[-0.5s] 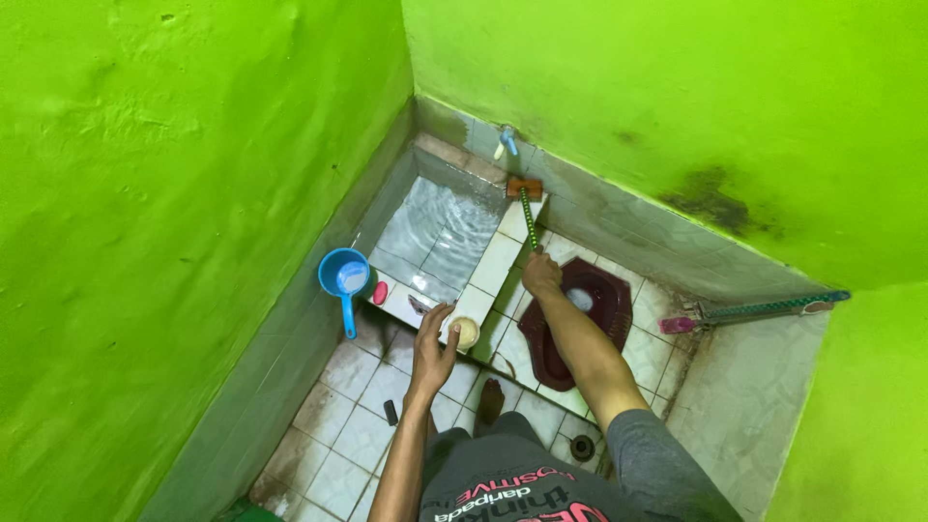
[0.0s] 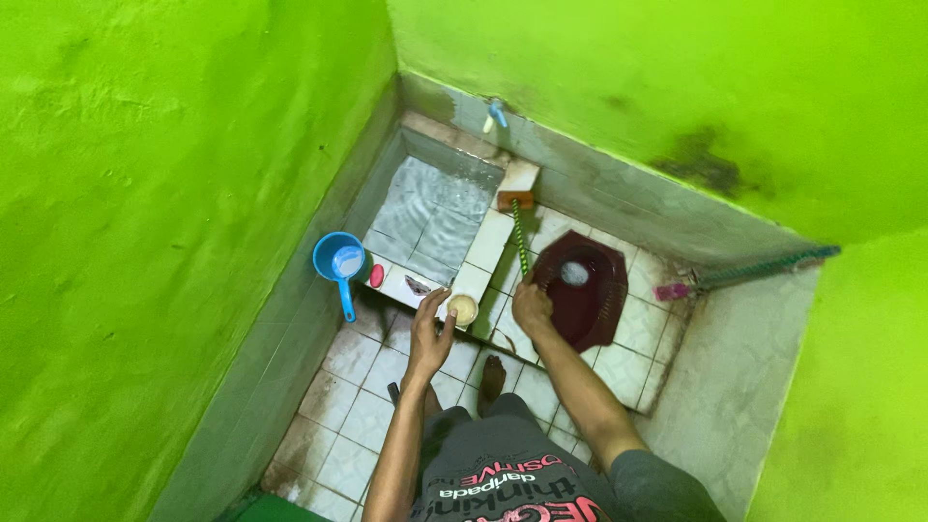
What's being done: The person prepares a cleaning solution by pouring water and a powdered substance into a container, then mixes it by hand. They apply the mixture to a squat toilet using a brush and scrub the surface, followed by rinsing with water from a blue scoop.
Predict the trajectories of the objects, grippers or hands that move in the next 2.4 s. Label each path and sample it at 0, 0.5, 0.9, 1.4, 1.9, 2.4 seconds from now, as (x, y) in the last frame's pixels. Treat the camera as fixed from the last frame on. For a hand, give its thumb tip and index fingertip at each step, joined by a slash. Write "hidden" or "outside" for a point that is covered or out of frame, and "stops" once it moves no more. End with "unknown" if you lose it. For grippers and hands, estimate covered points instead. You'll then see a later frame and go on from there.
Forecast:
scrub brush with green patterned handle and orange head: (519, 233) (487, 287) (482, 292) (481, 294) (481, 284) (489, 278)
left hand: (452, 312)/(448, 291) (441, 325)/(438, 303) (433, 326)/(431, 306) stops
right hand: (522, 288)/(536, 270) (489, 351)/(503, 335) (486, 363)/(502, 341) (483, 353)/(494, 341) (486, 352)/(499, 327) (490, 337)/(502, 321)

